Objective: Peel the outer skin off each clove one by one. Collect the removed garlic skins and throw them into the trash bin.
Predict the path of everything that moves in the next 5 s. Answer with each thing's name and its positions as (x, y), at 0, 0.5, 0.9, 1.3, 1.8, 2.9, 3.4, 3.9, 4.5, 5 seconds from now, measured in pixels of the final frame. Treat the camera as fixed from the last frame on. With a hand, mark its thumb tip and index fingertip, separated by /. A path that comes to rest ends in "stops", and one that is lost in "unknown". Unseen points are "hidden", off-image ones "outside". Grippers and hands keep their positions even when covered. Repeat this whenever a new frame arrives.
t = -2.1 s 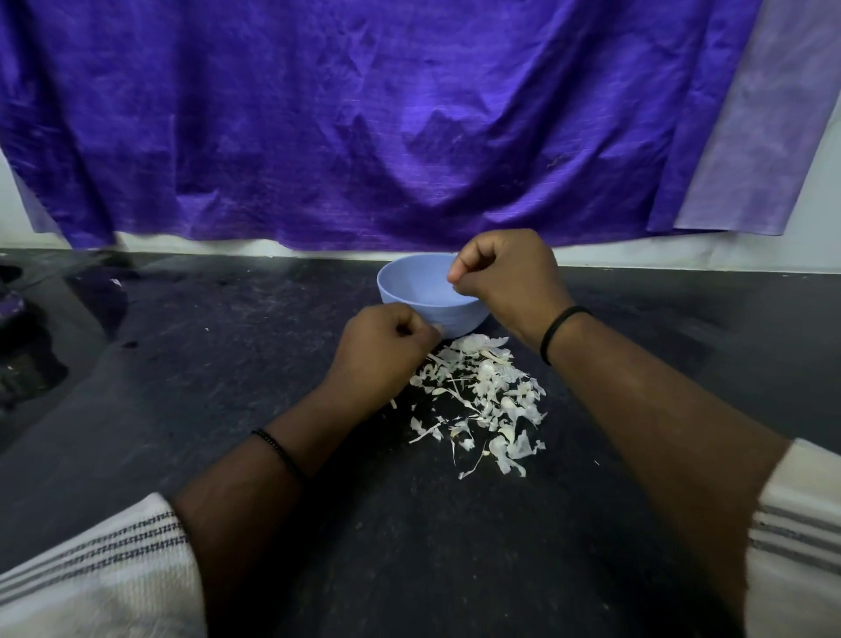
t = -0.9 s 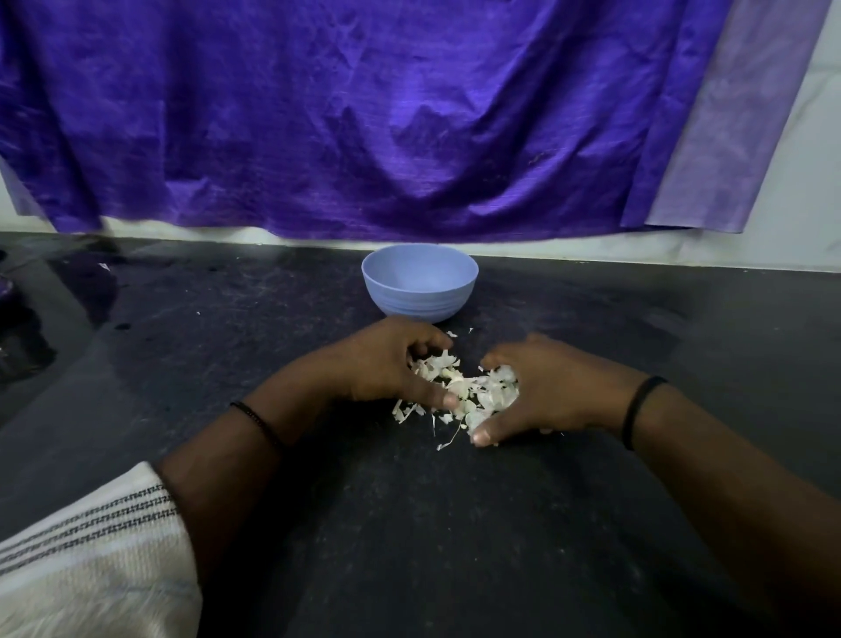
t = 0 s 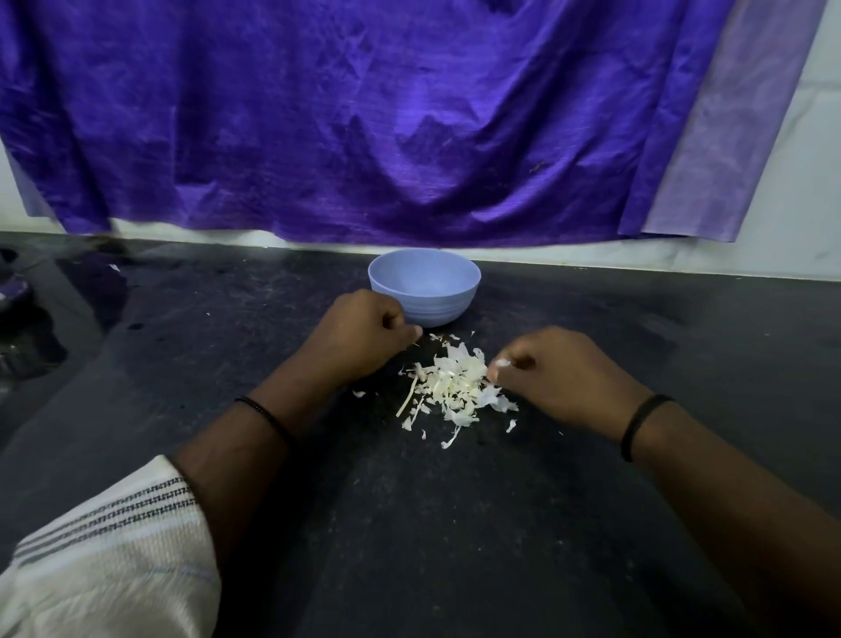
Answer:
pile of white garlic skins: (455, 384) (449, 389) (449, 392) (452, 392) (443, 394) (398, 375) (427, 377) (411, 379) (410, 364) (332, 370)
left hand: (418, 329)/(393, 344) (385, 311)/(409, 322) (425, 312)/(433, 329) (397, 328)/(403, 331) (397, 388)/(367, 380) (361, 314)/(380, 328) (395, 373)/(396, 333) (396, 385)/(388, 382) (392, 348)/(384, 386) (289, 378)/(290, 404)
right hand: (487, 372)/(490, 373) (443, 331)/(442, 325) (447, 339)/(433, 342) (440, 338)/(444, 340) (462, 432)/(486, 377) (391, 381)/(399, 374) (412, 400)/(413, 352) (406, 391)/(413, 379) (387, 387)/(376, 396) (288, 414)/(274, 425)

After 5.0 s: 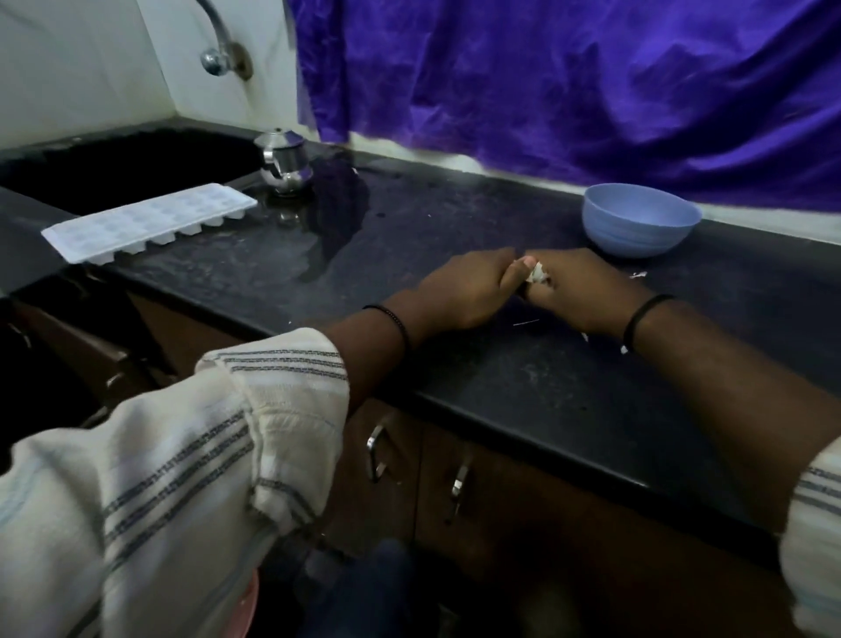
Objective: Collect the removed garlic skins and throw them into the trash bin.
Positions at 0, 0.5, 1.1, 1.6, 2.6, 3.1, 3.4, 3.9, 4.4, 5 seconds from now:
pile of white garlic skins: (537, 274) (448, 234) (179, 471) (183, 576) (204, 632) stops
small bunch of garlic skin scraps: hidden hidden hidden hidden hidden hidden (622, 306) (622, 306) (622, 306) (576, 316)
left hand: (528, 261)/(514, 285) (427, 222)/(418, 255) (125, 480)/(129, 502) (131, 573)/(130, 580) (155, 578)/(162, 559) (84, 534)/(104, 548) (117, 348)/(140, 374) (538, 258)/(560, 260) (594, 287)/(568, 274) (569, 210)/(571, 227)
right hand: (517, 290)/(513, 292) (423, 255)/(420, 264) (137, 513)/(87, 531) (145, 577)/(147, 578) (178, 576)/(183, 585) (124, 552)/(128, 561) (104, 412)/(93, 450) (570, 259)/(557, 269) (614, 328)/(661, 316) (594, 265)/(592, 292)

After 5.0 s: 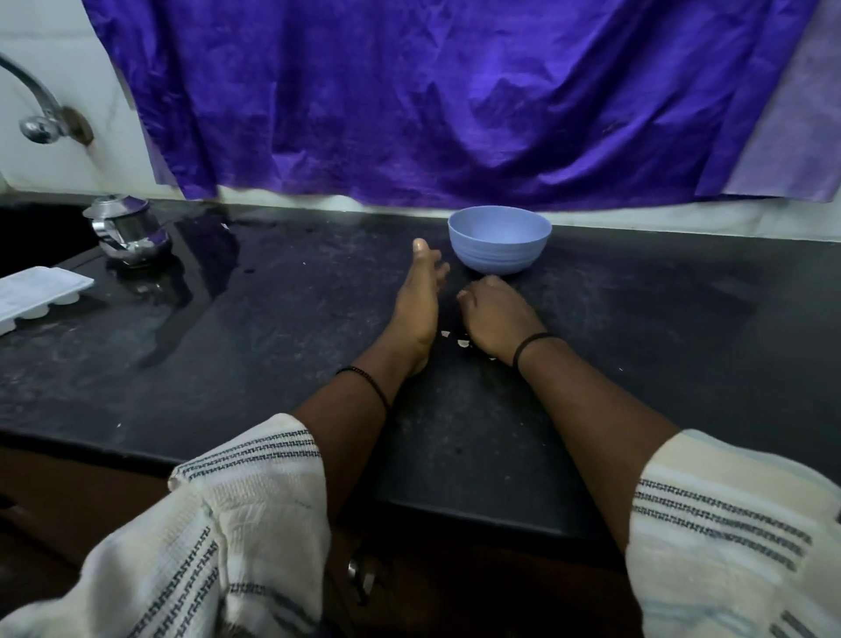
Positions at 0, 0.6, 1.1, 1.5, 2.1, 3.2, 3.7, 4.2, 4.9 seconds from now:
small bunch of garlic skin scraps: (463, 341) (460, 340) (427, 335) (445, 353) (430, 334) outside outside hidden hidden
left hand: (421, 243)/(437, 255) (411, 314)/(419, 329) (399, 308)/(410, 306) (424, 353)/(431, 339) (413, 332)/(410, 323) outside outside outside outside
right hand: (464, 289)/(469, 316) (477, 361)/(491, 347) (431, 320)/(423, 325) (449, 361)/(433, 366) (423, 339)/(413, 330) outside outside outside outside

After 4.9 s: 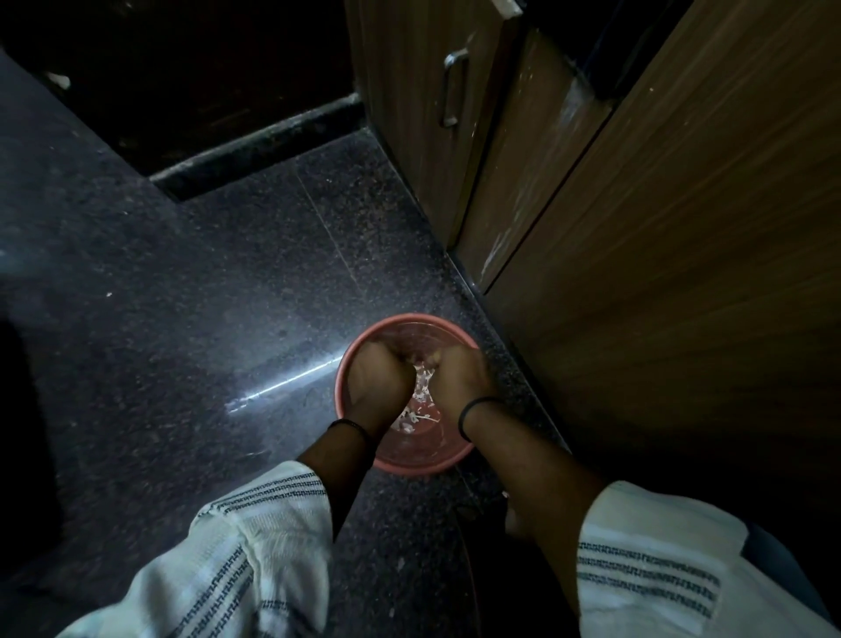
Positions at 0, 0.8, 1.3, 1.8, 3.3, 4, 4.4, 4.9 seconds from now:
left hand: (403, 361)/(413, 362) (403, 350)/(408, 357) (422, 337)/(436, 340) (407, 377)/(412, 381) unknown
right hand: (440, 368)/(426, 369) (436, 361)/(436, 374) (418, 358)/(404, 368) (440, 375)/(433, 370) unknown

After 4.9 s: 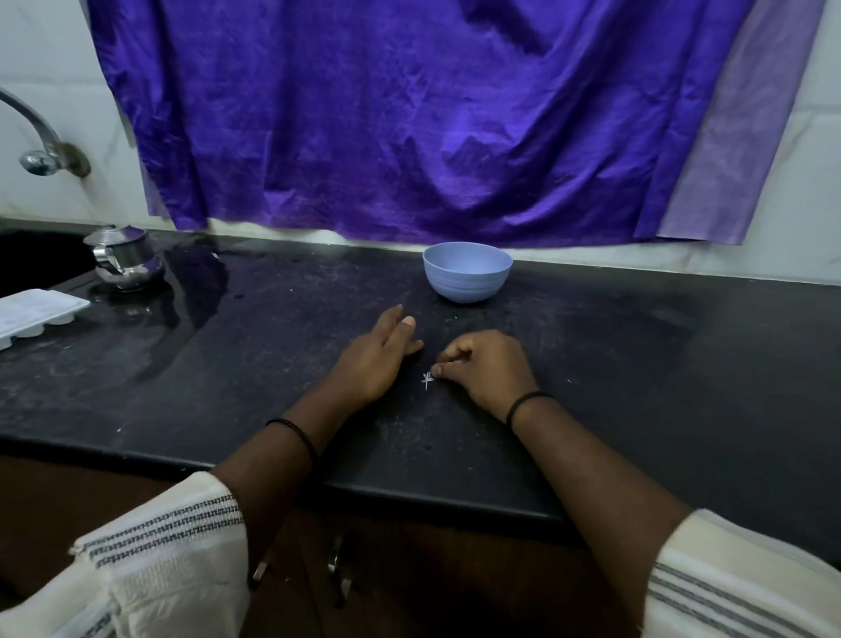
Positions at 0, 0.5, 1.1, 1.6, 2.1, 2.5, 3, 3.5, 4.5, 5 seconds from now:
pinch of thin garlic skin slivers: (428, 379) hidden hidden (431, 387) (432, 391) (427, 398) (422, 397) (457, 345) outside hidden
left hand: (407, 314)/(400, 302) (412, 294)/(404, 287) (401, 304)/(405, 318) (384, 314)/(389, 324) (375, 317)/(386, 323) (371, 318)/(382, 324) (370, 319)/(381, 323) (374, 337)/(382, 340) outside outside
right hand: (432, 368)/(436, 365) (438, 376)/(432, 389) (424, 370)/(410, 368) (444, 380)/(435, 365) (440, 386)/(411, 376) (437, 384)/(414, 389) (430, 383)/(415, 391) (460, 349)/(455, 340) outside outside

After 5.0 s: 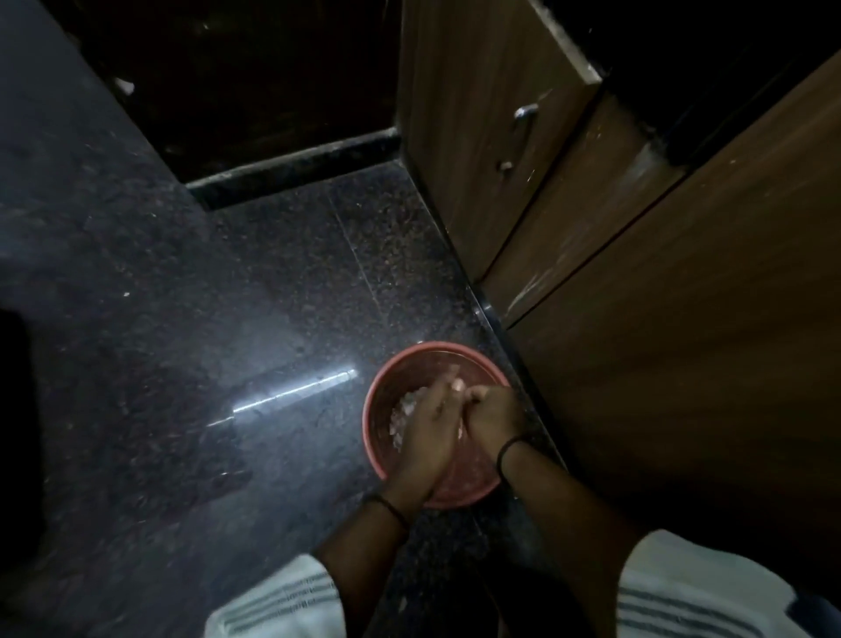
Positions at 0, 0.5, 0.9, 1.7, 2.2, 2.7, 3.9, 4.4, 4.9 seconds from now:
left hand: (455, 391)/(462, 378) (457, 389)/(465, 371) (487, 328)/(498, 335) unknown
right hand: (470, 398)/(455, 404) (447, 393)/(435, 388) (504, 394)/(500, 401) unknown

